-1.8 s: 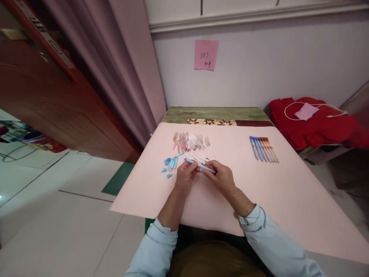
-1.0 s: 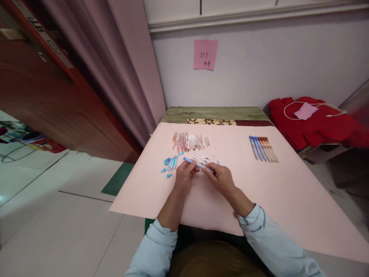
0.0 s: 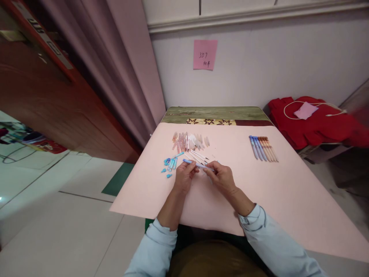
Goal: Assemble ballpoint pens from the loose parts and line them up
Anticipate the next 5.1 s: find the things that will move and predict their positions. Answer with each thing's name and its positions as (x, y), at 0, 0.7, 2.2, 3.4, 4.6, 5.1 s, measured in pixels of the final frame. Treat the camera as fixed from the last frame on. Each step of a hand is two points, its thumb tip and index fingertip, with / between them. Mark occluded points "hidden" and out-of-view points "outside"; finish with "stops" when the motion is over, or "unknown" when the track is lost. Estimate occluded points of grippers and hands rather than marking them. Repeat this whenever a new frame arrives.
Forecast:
blue ballpoint pen: (199, 165) (199, 165) (193, 162) (201, 165) (205, 160) (205, 159)
left hand: (195, 162)/(195, 163) (195, 162)/(195, 163) (190, 160)/(191, 162) (193, 161)/(194, 162) (172, 159)/(173, 157) (169, 163)/(175, 160)
right hand: (205, 169)/(206, 169) (205, 169)/(207, 170) (227, 156)/(210, 155) (206, 169)/(205, 166) (208, 165)/(207, 163) (209, 165)/(208, 163)

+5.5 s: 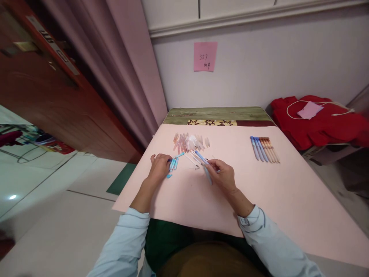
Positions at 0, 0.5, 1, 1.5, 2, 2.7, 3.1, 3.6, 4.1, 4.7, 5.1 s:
blue ballpoint pen: (205, 161) (204, 162) (204, 162) (202, 164) (203, 166) (201, 165) (203, 160) (247, 143) (249, 144) stops
small blue pen cap: (170, 162) (172, 152) (189, 155) (188, 155) (190, 157) (190, 157) (193, 151) (243, 133) (248, 138) stops
left hand: (169, 162)/(174, 162) (177, 154)/(175, 151) (191, 158)/(189, 155) (188, 158)/(186, 156) (191, 158)/(188, 155) (188, 157)/(188, 154) (188, 157)/(191, 155) (189, 158)/(192, 159) (191, 158)/(193, 159) (191, 158)/(192, 160) (195, 160)/(197, 162)
right hand: (208, 166)/(208, 164) (207, 166)/(207, 165) (208, 167)/(207, 166) (207, 169)/(207, 169) (206, 170)/(206, 169) (206, 169)/(207, 168) (209, 165)/(209, 165) (251, 150)/(251, 151) (252, 148)/(253, 148) (265, 145)/(265, 148) (264, 165)/(262, 169)

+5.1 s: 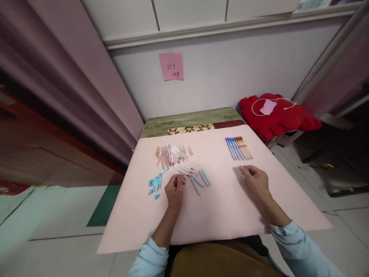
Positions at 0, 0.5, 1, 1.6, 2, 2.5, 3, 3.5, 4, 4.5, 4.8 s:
short turquoise pen barrel section: (160, 182) (160, 182) (160, 182) (160, 182) (160, 182) (160, 180) (174, 181) (169, 185) (167, 183) (170, 171) (171, 169)
left hand: (181, 177)/(183, 177) (201, 195)/(198, 181) (202, 193)/(203, 187) (174, 195)/(176, 193) (153, 192)/(154, 192) (162, 183)/(159, 188) (174, 186)/(172, 190) (169, 186)/(171, 184) (168, 184)/(171, 182) (170, 171)/(172, 168) (172, 169)/(174, 168)
right hand: (241, 167)/(241, 170) (211, 186)/(210, 177) (209, 183)/(210, 176) (212, 182)/(211, 178) (212, 183)/(211, 178) (212, 183)/(211, 178) (212, 182)/(211, 178) (202, 181)/(201, 180) (178, 183)/(178, 183) (181, 182)/(183, 182) (183, 179)/(184, 178)

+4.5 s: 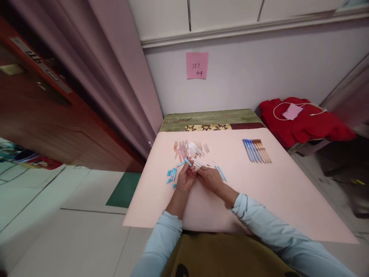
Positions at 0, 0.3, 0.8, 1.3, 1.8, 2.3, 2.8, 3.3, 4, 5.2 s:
right hand: (198, 174)/(199, 175) (199, 171)/(200, 171) (204, 164)/(205, 161) (199, 165)/(201, 161) (197, 164)/(198, 161) (209, 163)/(209, 163) (207, 175)/(208, 175) (205, 176)/(206, 175) (217, 161)/(217, 162) (216, 158)/(217, 159)

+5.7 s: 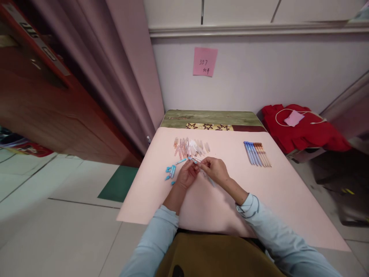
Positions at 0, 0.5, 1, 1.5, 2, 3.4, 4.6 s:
right hand: (201, 165)/(202, 167) (200, 165)/(201, 168) (197, 162)/(200, 164) (203, 163)/(205, 167) (208, 181)/(207, 183) (196, 166)/(199, 165) (223, 170)/(223, 173)

